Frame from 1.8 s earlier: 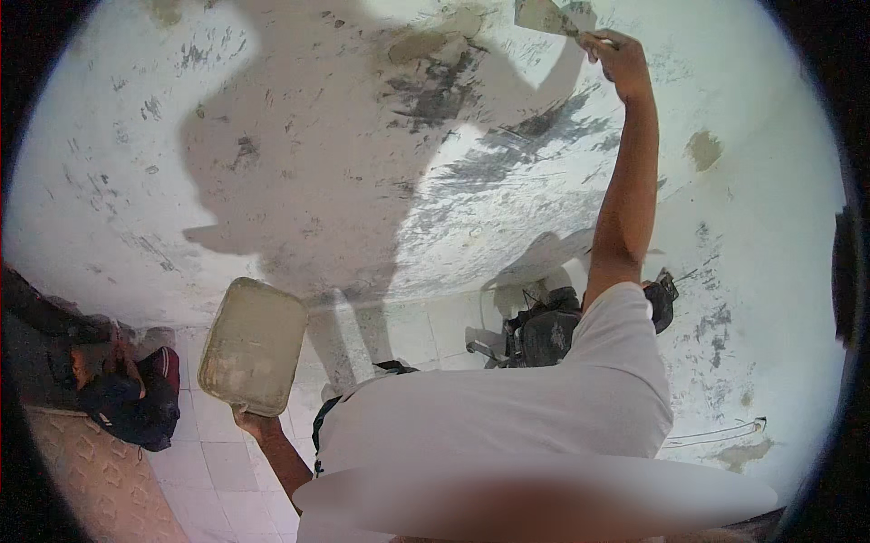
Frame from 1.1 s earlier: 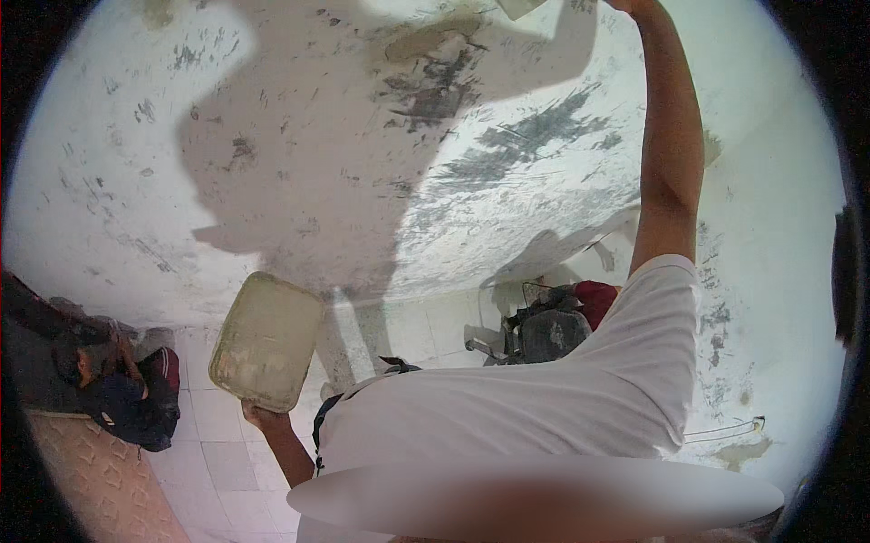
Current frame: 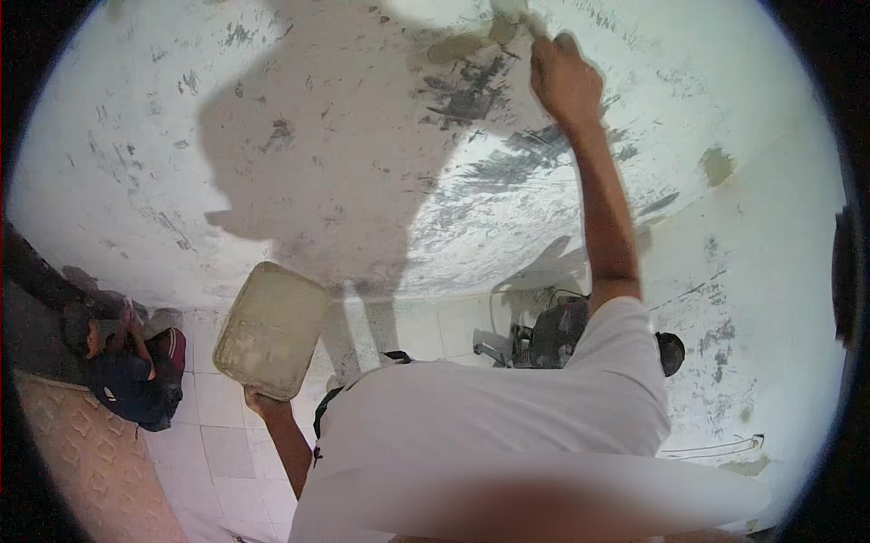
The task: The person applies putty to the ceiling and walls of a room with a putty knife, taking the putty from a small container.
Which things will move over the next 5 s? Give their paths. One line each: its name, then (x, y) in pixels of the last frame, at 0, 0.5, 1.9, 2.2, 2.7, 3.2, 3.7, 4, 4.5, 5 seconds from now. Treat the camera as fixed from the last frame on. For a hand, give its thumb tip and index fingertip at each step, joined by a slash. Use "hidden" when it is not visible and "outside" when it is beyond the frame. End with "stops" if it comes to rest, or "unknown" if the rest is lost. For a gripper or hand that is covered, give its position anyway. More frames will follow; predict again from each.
rectangular plastic putty container: (270, 330) (265, 331) (276, 327) (272, 328) (269, 331) (276, 324) (274, 325) (271, 328) (274, 320) (255, 322)
putty knife with wooden handle: (517, 19) (492, 92) hidden hidden (427, 21) hidden hidden hidden hidden (396, 123)
left hand: (247, 376)/(251, 356) (247, 380)/(244, 355) (257, 373)/(257, 353) (259, 380)/(256, 357) (261, 383)/(257, 360) (257, 372)/(259, 352) (264, 375)/(257, 353) (263, 379)/(258, 356) (260, 369)/(258, 349) (231, 366)/(231, 343)
right hand: (540, 50)/(537, 29) (487, 134)/(495, 114) outside outside outside outside (376, 4)/outside (393, 11)/(394, 5) (381, 23)/(382, 21) (398, 140)/(386, 147)

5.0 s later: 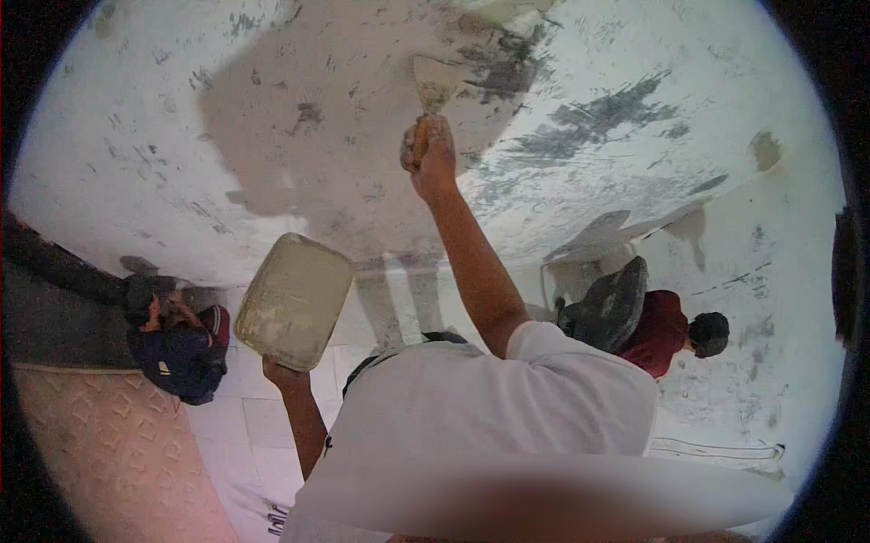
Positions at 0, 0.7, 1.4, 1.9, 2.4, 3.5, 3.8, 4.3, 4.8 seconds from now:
rectangular plastic putty container: (294, 301) (293, 305) (323, 290) (322, 302) (325, 308) (337, 310) (319, 316) (328, 304) (324, 305)
putty knife with wooden handle: (434, 98) (430, 57) (494, 87) (528, 114) (500, 115) (435, 188) (498, 166) (486, 69) (474, 86)
left hand: (269, 346)/(270, 323) (271, 361)/(267, 329) (286, 337)/(293, 317) (288, 337)/(294, 319) (294, 354)/(298, 331) (304, 358)/(306, 334) (293, 359)/(295, 337) (298, 348)/(303, 327) (296, 348)/(300, 328)
right hand: (437, 116)/(424, 123) (412, 88)/(402, 94) (482, 127)/(495, 113) (489, 136)/(496, 135) (495, 148)/(497, 138) (434, 222)/(447, 198) (505, 179)/(512, 176) (500, 88)/(512, 79) (495, 85)/(508, 77)

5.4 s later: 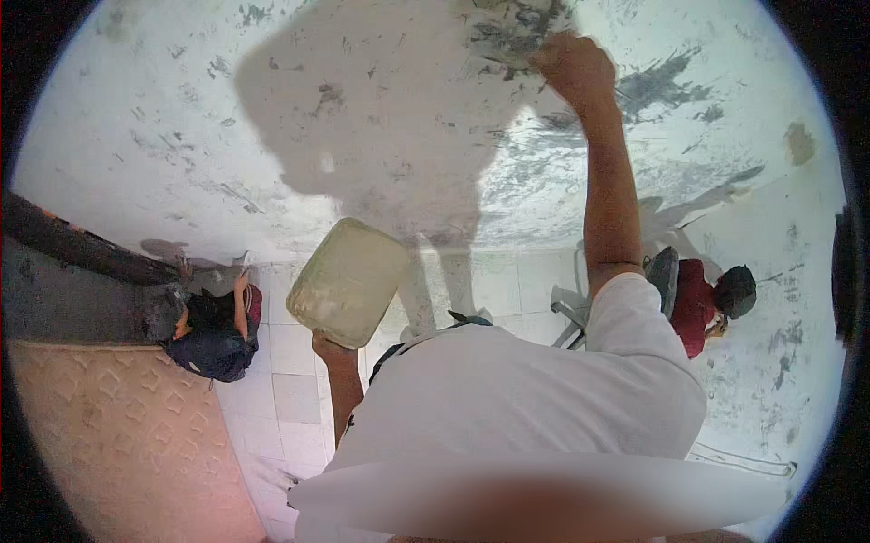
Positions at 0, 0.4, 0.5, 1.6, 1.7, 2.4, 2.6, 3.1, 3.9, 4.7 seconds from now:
rectangular plastic putty container: (348, 282) (357, 273) (359, 273) (447, 253) (457, 252) (508, 252) (507, 249) (511, 242) (514, 236) (507, 166)
putty knife with wooden handle: (519, 58) (513, 23) (514, 29) (503, 231) (516, 235) (552, 226) (552, 224) (565, 224) (567, 214) (612, 101)
left hand: (316, 320)/(324, 300) (320, 308)/(329, 290) (323, 306)/(332, 289) (402, 286)/(403, 262) (415, 285)/(414, 262) (474, 275)/(468, 257) (472, 274)/(468, 256) (477, 268)/(469, 252) (476, 263)/(476, 245) (451, 187)/(458, 163)
right hand: (534, 54)/(552, 44) (540, 25)/(567, 18) (539, 40)/(562, 34) (530, 243)/(525, 229) (540, 241)/(538, 231) (593, 213)/(582, 218) (595, 215)/(581, 224) (605, 215)/(592, 221) (606, 218)/(587, 219) (641, 147)/(629, 124)

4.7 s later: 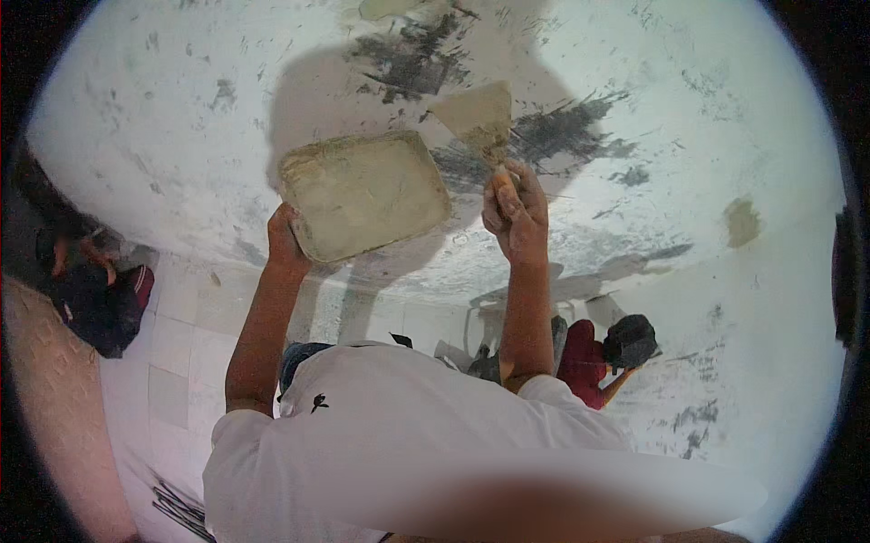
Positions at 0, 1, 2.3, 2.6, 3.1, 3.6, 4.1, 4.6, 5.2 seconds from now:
rectangular plastic putty container: (364, 195) (343, 191) (298, 226) (299, 221) (323, 224) (334, 224) (342, 228) (345, 230) (333, 234)
putty knife with wooden handle: (485, 133) (427, 50) (349, 60) (375, 40) (432, 19) (469, 43) (440, 53) (449, 23) (423, 29)
left hand: (298, 205)/(318, 185) (280, 178)/(306, 177) (258, 201)/(281, 207) (258, 197)/(284, 203) (271, 202)/(293, 203) (281, 202)/(303, 204) (288, 202)/(311, 207) (290, 206)/(315, 208) (278, 214)/(305, 213)
right hand: (509, 187)/(503, 162) (428, 96)/(429, 63) (326, 85)/(321, 79) (353, 66)/(347, 62) (435, 48)/(423, 49) (445, 86)/(464, 60) (442, 101)/(442, 70) (439, 77)/(445, 43) (414, 74)/(430, 49)

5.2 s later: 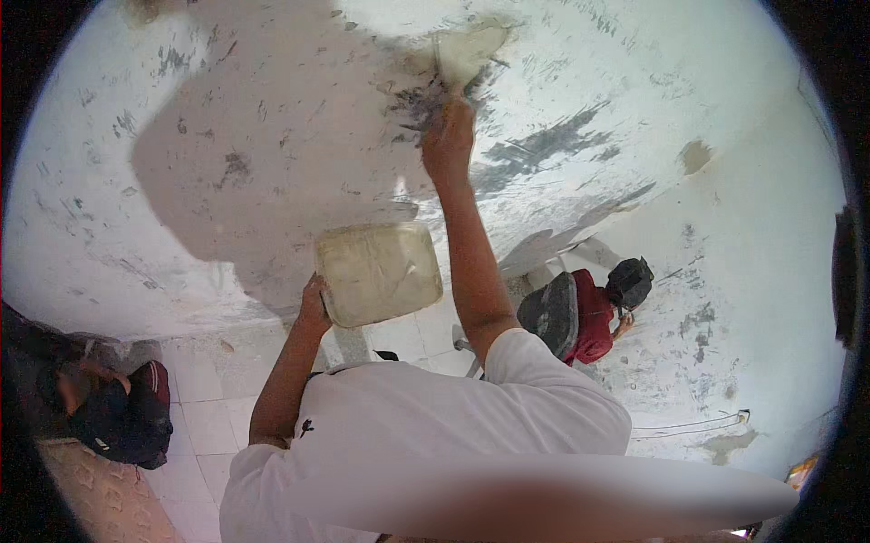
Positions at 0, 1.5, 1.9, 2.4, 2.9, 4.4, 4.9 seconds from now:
rectangular plastic putty container: (379, 274) (363, 280) (354, 278) (350, 273) (342, 273) (358, 270) (361, 276)
putty knife with wooden handle: (442, 71) (429, 150) (407, 163) (380, 123) (364, 122) (461, 121) (462, 112)
left hand: (322, 274)/(340, 262) (310, 287)/(323, 272) (307, 289)/(315, 273) (300, 282)/(310, 268) (294, 279)/(307, 265) (306, 284)/(317, 271) (307, 283)/(320, 272)
right hand: (441, 117)/(453, 91) (422, 190)/(432, 166) (428, 190)/(416, 177) (393, 151)/(374, 158) (379, 150)/(357, 158) (475, 141)/(458, 143) (475, 143)/(466, 149)

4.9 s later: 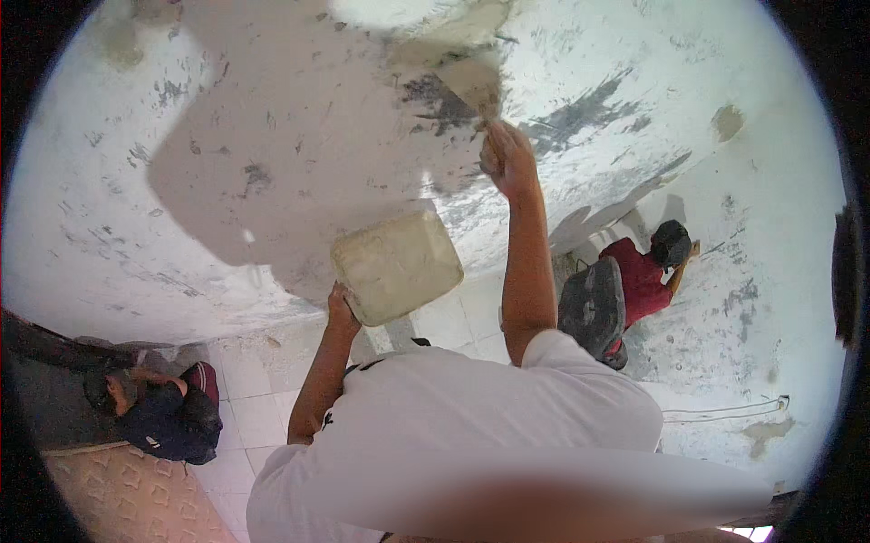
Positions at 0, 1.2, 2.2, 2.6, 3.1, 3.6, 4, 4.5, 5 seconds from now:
rectangular plastic putty container: (397, 267) (386, 268) (386, 274) (368, 280) (358, 281) (369, 275) (381, 272) stops
putty knife with wooden handle: (478, 95) (452, 117) (427, 105) (374, 112) (377, 80) (414, 70) (504, 82) (437, 78) (439, 72)
left hand: (343, 278)/(356, 266) (334, 278)/(347, 267) (333, 284)/(347, 273) (329, 285)/(344, 271) (324, 286)/(338, 272) (326, 282)/(340, 271) (330, 284)/(342, 272) (334, 288)/(347, 275) (333, 291)/(345, 278)
right hand: (495, 126)/(488, 133) (462, 147)/(441, 149) (436, 144)/(421, 153) (369, 143)/(345, 149) (366, 107)/(331, 112) (403, 93)/(368, 93) (480, 115)/(472, 102) (448, 122)/(452, 97) (446, 121)/(451, 95)

